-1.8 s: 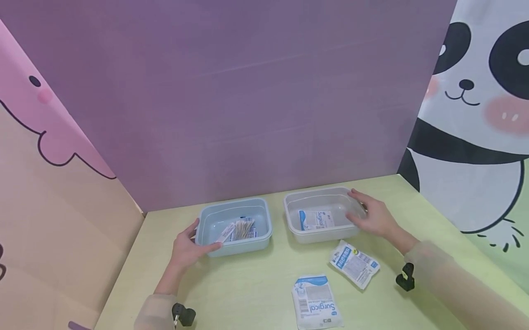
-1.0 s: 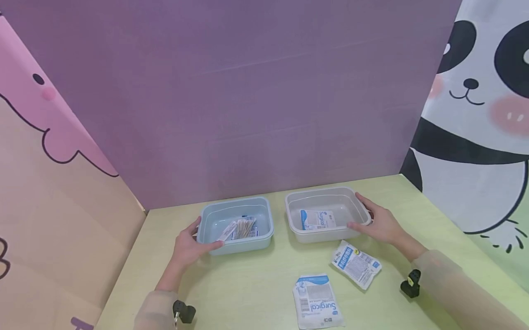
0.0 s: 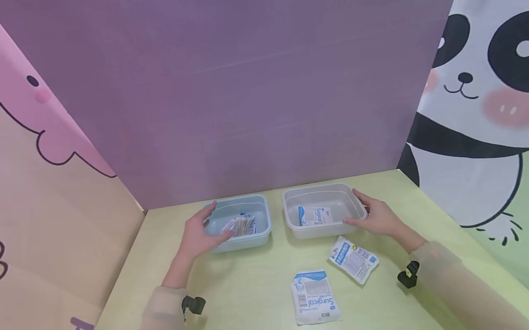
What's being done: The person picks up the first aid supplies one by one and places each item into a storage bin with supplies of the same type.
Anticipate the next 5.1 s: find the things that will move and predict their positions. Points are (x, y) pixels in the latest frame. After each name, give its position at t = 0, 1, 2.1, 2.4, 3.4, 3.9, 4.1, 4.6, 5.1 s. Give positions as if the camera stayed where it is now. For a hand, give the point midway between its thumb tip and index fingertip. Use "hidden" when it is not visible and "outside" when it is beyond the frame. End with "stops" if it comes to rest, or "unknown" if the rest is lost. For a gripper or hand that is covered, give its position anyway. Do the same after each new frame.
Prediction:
white and blue Surgical packet: (315, 298) (315, 298) (315, 298) (315, 298) (315, 298) (315, 298) (318, 298) (318, 298) (317, 263)
left hand: (235, 214) (273, 216) (309, 240) (316, 249) (331, 281) (332, 291) (332, 293) (331, 291) (328, 260)

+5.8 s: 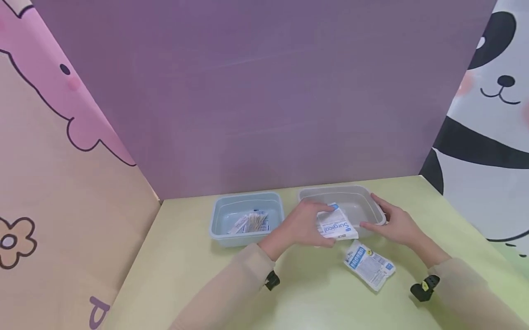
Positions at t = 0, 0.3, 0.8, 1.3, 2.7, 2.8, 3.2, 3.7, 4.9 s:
white and blue Surgical packet: (334, 223) (336, 218) (336, 206) (333, 202) (341, 203) (341, 203) (341, 207) (342, 209) (341, 218)
left hand: (342, 223) (344, 217) (343, 208) (341, 204) (350, 203) (350, 204) (349, 207) (351, 210) (352, 196)

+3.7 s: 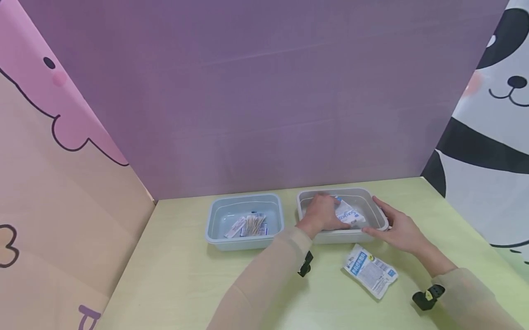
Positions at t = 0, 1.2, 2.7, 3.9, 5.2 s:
left hand: (352, 213) (353, 199) (370, 197) (379, 219) (386, 244)

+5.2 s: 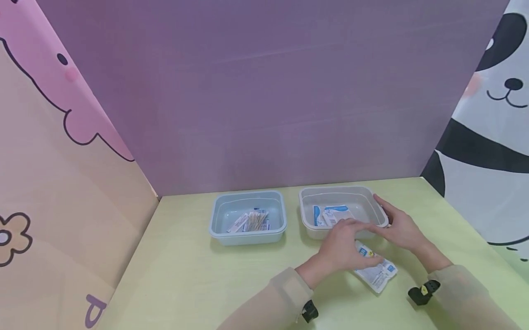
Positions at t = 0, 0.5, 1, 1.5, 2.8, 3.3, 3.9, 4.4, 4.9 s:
small white packet with blue and yellow label: (370, 267) (370, 267) (370, 267) (370, 267) (370, 271) (368, 271) (363, 274) (362, 267) (358, 246)
left hand: (386, 239) (386, 246) (384, 252) (386, 260) (385, 274) (381, 274) (376, 277) (374, 271) (370, 249)

